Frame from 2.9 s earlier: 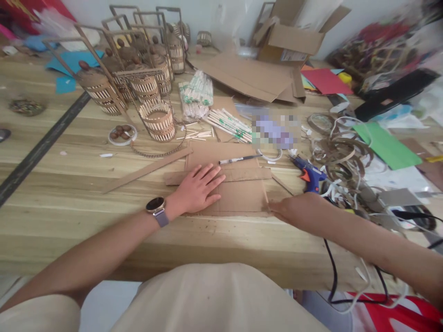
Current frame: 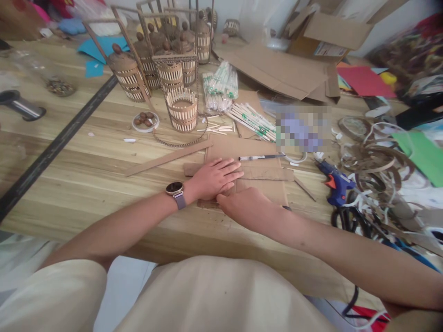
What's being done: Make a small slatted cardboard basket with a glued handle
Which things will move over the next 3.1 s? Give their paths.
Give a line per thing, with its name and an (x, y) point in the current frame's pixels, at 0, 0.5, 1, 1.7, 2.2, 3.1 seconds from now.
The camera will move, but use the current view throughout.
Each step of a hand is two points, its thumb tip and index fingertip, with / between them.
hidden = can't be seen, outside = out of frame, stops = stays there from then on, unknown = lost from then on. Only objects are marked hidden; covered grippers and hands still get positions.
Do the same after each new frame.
yellow and black utility knife: (285, 207) (278, 205) (302, 212) (228, 206) (275, 206) (248, 209)
right hand: (237, 202)/(229, 201) (232, 209)/(224, 203) (253, 210)/(243, 209) (236, 206)/(236, 208) (226, 202)/(220, 200) (263, 209)/(253, 210)

